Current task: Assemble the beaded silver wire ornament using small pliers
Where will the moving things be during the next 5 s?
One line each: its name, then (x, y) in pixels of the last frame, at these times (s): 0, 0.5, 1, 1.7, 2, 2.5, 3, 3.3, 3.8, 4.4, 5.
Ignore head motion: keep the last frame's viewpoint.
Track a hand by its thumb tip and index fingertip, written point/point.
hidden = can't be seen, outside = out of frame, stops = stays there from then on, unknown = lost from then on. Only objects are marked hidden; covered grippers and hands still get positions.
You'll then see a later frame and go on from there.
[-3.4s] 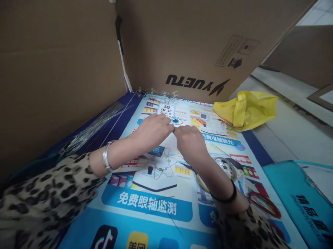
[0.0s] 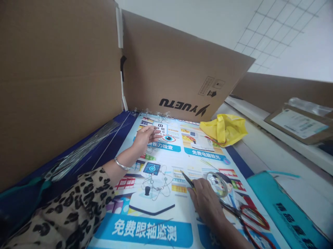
small yellow-handled pliers: (191, 183) (176, 151) (175, 153) (174, 155) (174, 155) (175, 158) (178, 158) (175, 155) (171, 156) stops
beaded silver wire ornament: (158, 133) (163, 140) (165, 147) (165, 148) (165, 148) (167, 147) (168, 148) (166, 149) (163, 154) stops
left hand: (155, 127)/(156, 129) (163, 136)/(162, 138) (165, 141)/(164, 143) (164, 144)/(165, 145) (167, 142)/(165, 144) (169, 142)/(166, 147) (169, 144)/(169, 147) (165, 144)/(166, 145) (171, 149)/(171, 149) stops
right hand: (190, 187)/(192, 187) (174, 155)/(177, 147) (174, 158)/(176, 149) (174, 159)/(175, 150) (174, 158)/(176, 151) (173, 161)/(175, 160) (175, 160)/(177, 159) (176, 158)/(176, 150) (178, 158)/(173, 152) stops

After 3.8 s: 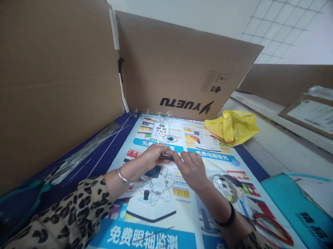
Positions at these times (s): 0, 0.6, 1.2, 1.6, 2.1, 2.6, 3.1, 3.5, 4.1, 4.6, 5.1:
small yellow-handled pliers: (171, 158) (171, 158) (170, 159) (172, 159) (174, 163) (176, 164) (180, 163) (181, 163) (180, 163) (181, 163) (182, 173)
beaded silver wire ornament: (163, 156) (163, 156) (163, 157) (165, 157) (167, 158) (167, 153) (169, 156) (169, 159) (168, 160) (167, 164) (162, 175)
left hand: (171, 150)/(171, 150) (171, 151)/(170, 151) (171, 152)/(170, 152) (170, 148)/(170, 151) (173, 151)/(173, 156) (169, 147)/(169, 151) (173, 151)/(173, 154) (172, 152)/(168, 156) (172, 152)/(168, 156) (170, 153)/(169, 158) (159, 161)/(161, 163)
right hand: (179, 159)/(174, 153) (178, 159)/(174, 154) (178, 160)/(174, 154) (176, 160)/(176, 156) (173, 167)/(175, 164) (174, 167)/(176, 165) (176, 165)/(177, 165) (178, 164)/(179, 164) (177, 164)/(179, 165) (178, 165)/(179, 165) (180, 177)/(181, 172)

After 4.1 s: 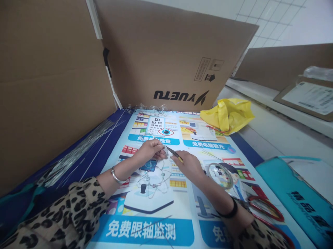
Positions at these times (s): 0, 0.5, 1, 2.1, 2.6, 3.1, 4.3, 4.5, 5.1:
small yellow-handled pliers: (176, 155) (177, 156) (178, 165) (177, 166) (178, 167) (178, 166) (173, 164) stops
beaded silver wire ornament: (163, 154) (163, 157) (157, 169) (155, 169) (153, 167) (155, 169) (154, 170) stops
left hand: (167, 145)/(163, 150) (165, 146)/(164, 151) (154, 155)/(156, 157) (152, 156)/(153, 159) (148, 152)/(151, 153) (150, 158)/(154, 157) (151, 158)/(150, 160) stops
right hand: (173, 156)/(175, 158) (174, 158)/(175, 157) (176, 169)/(177, 164) (175, 170)/(176, 165) (175, 170)/(176, 165) (175, 169)/(176, 164) (171, 167)/(173, 162) stops

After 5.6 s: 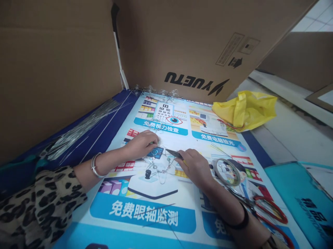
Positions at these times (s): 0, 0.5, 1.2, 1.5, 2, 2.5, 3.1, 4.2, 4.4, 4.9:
left hand: (157, 145)/(156, 147) (157, 144)/(156, 147) (157, 144)/(156, 147) (157, 144)/(155, 147) (163, 146)/(167, 146) (166, 149)/(165, 152) (163, 146)/(162, 150) (168, 148)/(165, 149) stops

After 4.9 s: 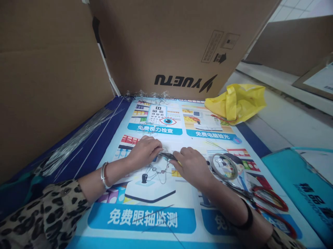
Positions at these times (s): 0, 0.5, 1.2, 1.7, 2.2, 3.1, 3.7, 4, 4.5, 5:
small yellow-handled pliers: (172, 157) (171, 157) (171, 157) (171, 157) (172, 157) (171, 157) (171, 157) (171, 157) (171, 156) (181, 166)
right hand: (172, 160)/(176, 159) (172, 160)/(176, 159) (172, 159)/(176, 159) (172, 159)/(176, 159) (173, 160)/(176, 159) (171, 159)/(175, 159) (172, 159)/(176, 160) (171, 159)/(176, 160) (172, 159)/(175, 158) (181, 168)/(183, 166)

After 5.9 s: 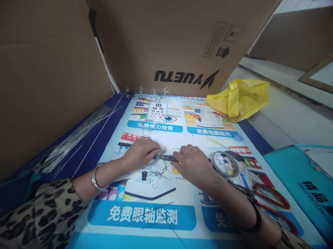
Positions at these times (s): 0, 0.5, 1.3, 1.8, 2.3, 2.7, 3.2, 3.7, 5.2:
small yellow-handled pliers: (172, 158) (182, 160) (182, 162) (183, 160) (175, 158) (173, 157) (173, 157) (173, 156) (179, 156)
right hand: (173, 161)/(176, 159) (182, 163)/(186, 161) (183, 164)/(186, 163) (182, 162)/(185, 160) (173, 160)/(177, 159) (173, 159)/(177, 159) (172, 159)/(176, 159) (173, 159)/(177, 160) (176, 158)/(180, 158)

